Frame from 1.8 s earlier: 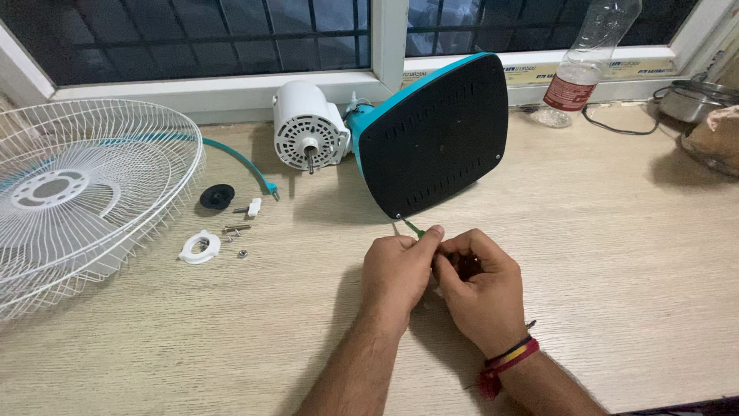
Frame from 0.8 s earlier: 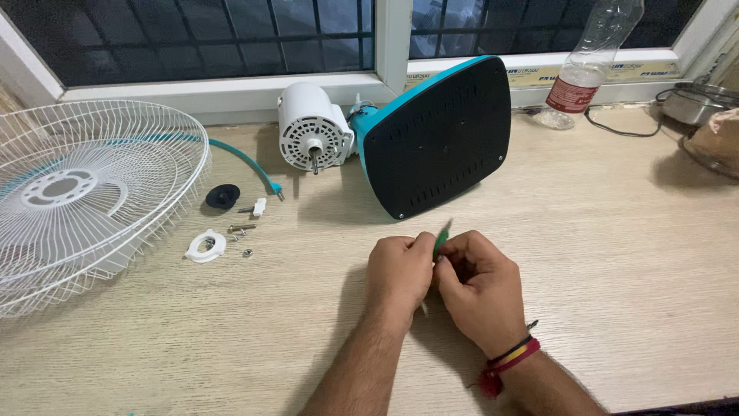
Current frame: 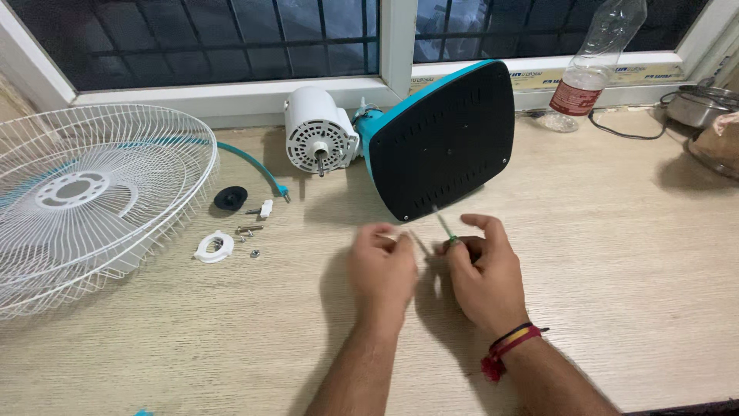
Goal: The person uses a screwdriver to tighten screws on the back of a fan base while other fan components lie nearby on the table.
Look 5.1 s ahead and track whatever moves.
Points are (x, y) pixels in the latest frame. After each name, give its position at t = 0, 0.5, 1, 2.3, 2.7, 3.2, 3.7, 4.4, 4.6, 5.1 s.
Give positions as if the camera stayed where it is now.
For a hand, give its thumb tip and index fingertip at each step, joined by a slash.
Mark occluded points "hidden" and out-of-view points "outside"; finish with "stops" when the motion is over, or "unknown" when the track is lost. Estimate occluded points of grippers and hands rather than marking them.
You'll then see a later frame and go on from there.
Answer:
green-handled screwdriver: (455, 240) (438, 246) stops
left hand: (407, 241)/(395, 231) (399, 203)/(380, 189) (398, 202)/(387, 192) (391, 200)/(381, 187) stops
right hand: (456, 242)/(460, 223) (441, 242)/(436, 243) (439, 243)/(436, 245) (434, 244)/(436, 235) (424, 246)/(433, 238) (435, 240)/(436, 237) (433, 246)/(441, 230) (437, 244)/(435, 236) (425, 244)/(430, 237) (420, 245)/(426, 241)

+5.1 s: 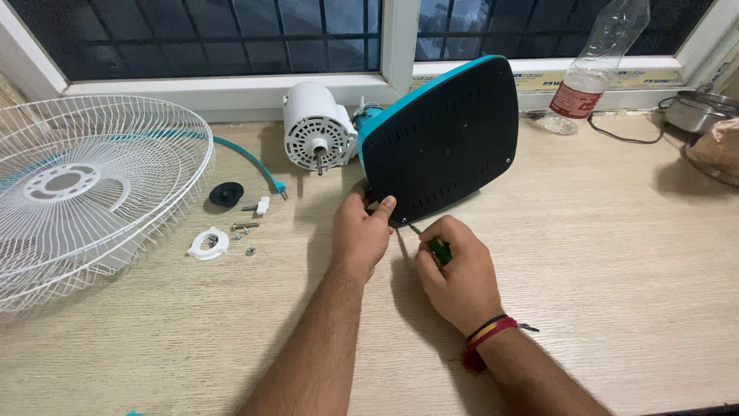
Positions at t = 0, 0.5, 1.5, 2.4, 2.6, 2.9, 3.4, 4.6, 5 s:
green-handled screwdriver: (433, 244) (460, 234) (455, 221) (445, 225) (443, 224) (444, 222) (439, 229) stops
teal and black fan base with white motor: (428, 140) (429, 137) (430, 125) stops
left hand: (390, 197)/(379, 179) (393, 194)/(379, 180) (397, 175)/(389, 171) (410, 187)/(401, 176) (413, 189)/(406, 184) (413, 189)/(401, 194) (412, 189)/(402, 188) stops
right hand: (418, 241)/(424, 238) (455, 235)/(450, 229) (443, 236)/(447, 235) (440, 242)/(444, 238) (437, 238)/(444, 232) (447, 226)/(451, 219) (439, 236)/(441, 229) (439, 233)/(431, 236) (432, 238)/(427, 236)

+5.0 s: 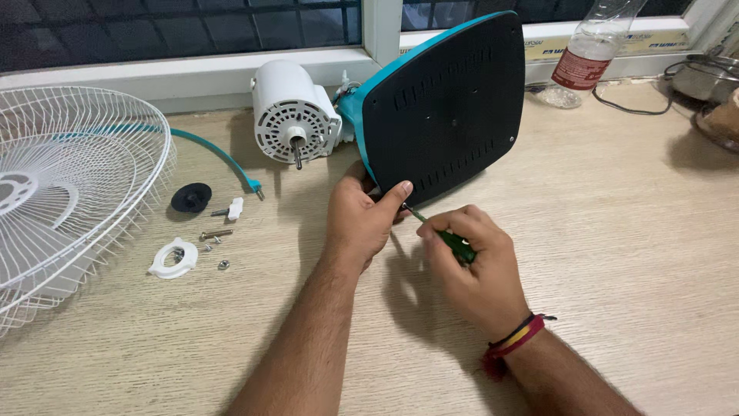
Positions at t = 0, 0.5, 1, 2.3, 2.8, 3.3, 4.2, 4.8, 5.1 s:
green-handled screwdriver: (446, 237) (446, 233) (445, 232) (367, 295) stops
left hand: (407, 182)/(392, 175) (405, 184)/(390, 184) (405, 182)/(391, 174) (402, 182)/(389, 186) (412, 180)/(389, 169) (413, 185)/(387, 201) stops
right hand: (430, 238)/(424, 236) (443, 229)/(430, 221) (446, 223)/(442, 213) (426, 234)/(432, 232) (407, 207)/(425, 184) (407, 206)/(429, 173) (407, 204)/(424, 168) (402, 202)/(423, 170) (403, 211)/(415, 181)

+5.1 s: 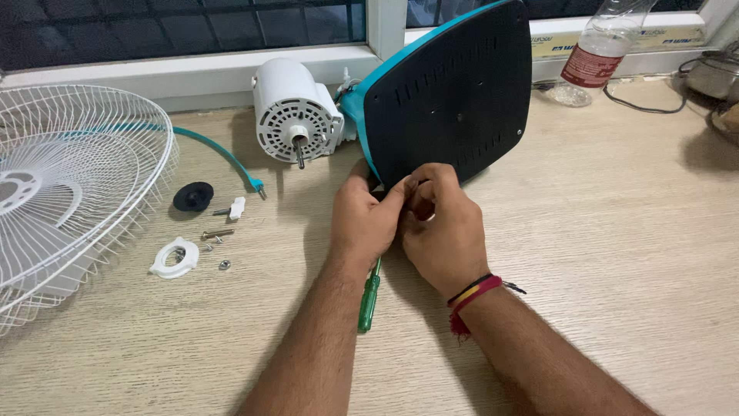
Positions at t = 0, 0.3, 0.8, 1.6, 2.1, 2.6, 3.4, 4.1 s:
green-handled screwdriver: (369, 296) (369, 296) (369, 296) (369, 296) (369, 296) (370, 295) (447, 229) (446, 233)
left hand: (408, 179)/(385, 199) (409, 173)/(392, 178) (409, 177)/(387, 201) (409, 173)/(385, 201) (407, 174)/(383, 198) (410, 178)/(391, 176) (401, 189)/(382, 181) (403, 190)/(380, 171)
right hand: (407, 210)/(420, 179) (411, 201)/(432, 184) (406, 198)/(431, 181) (411, 205)/(418, 202) (405, 206)/(414, 201) (388, 261)/(401, 250) (441, 230)/(442, 229) (436, 235)/(440, 231)

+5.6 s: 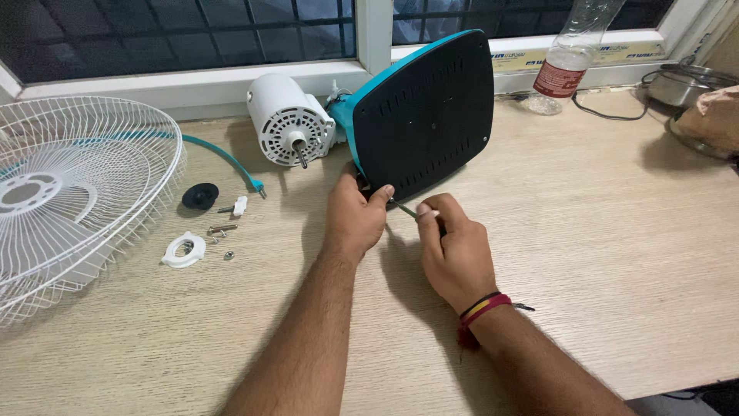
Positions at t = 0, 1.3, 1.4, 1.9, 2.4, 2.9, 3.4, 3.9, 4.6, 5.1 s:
green-handled screwdriver: (428, 221) (432, 219) (430, 218) (428, 220) (430, 219) (429, 223) (463, 217) (457, 200) hidden hidden
left hand: (389, 187)/(369, 167) (392, 186)/(373, 163) (391, 187)/(371, 165) (393, 188)/(375, 181) (392, 187)/(375, 180) (392, 188)/(373, 167) (393, 181)/(378, 172) (395, 187)/(378, 188) (397, 191)/(376, 197) (395, 190)/(378, 176)
right hand: (425, 219)/(423, 220) (423, 213)/(432, 203) (433, 209)/(434, 203) (418, 220)/(425, 195) (415, 219)/(426, 200) (422, 224)/(429, 207) (453, 228)/(456, 217) (400, 212)/(408, 201) (402, 210)/(409, 184) (397, 200)/(406, 181)

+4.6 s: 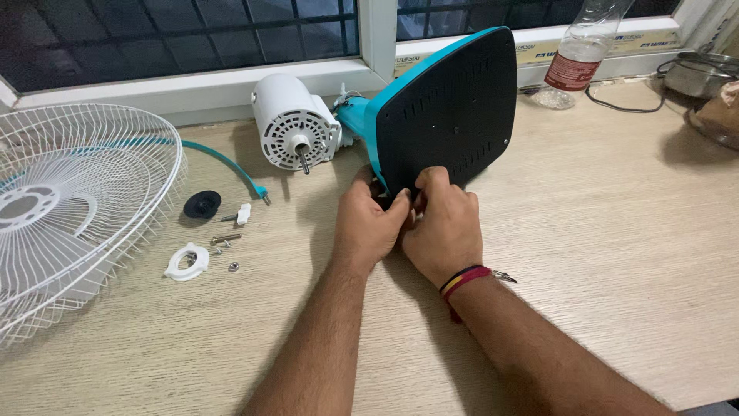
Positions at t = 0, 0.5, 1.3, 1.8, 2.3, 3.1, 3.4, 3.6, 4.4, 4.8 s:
green-handled screwdriver: hidden hidden (460, 213) (456, 230) (452, 232) (458, 223) (460, 221) (460, 221) (460, 222) (444, 232)
left hand: (407, 194)/(385, 201) (405, 193)/(387, 179) (405, 192)/(386, 171) (406, 194)/(384, 167) (406, 197)/(381, 176) (405, 196)/(381, 169) (404, 195)/(381, 168) (404, 196)/(381, 174) (403, 198)/(378, 189) (404, 196)/(381, 171)
right hand: (413, 214)/(420, 187) (408, 204)/(417, 184) (456, 224)/(472, 219) (458, 232)/(461, 239) (451, 235)/(455, 239) (468, 212)/(465, 219) (468, 210)/(466, 217) (467, 209)/(466, 219) (465, 212)/(465, 217) (434, 225)/(429, 218)

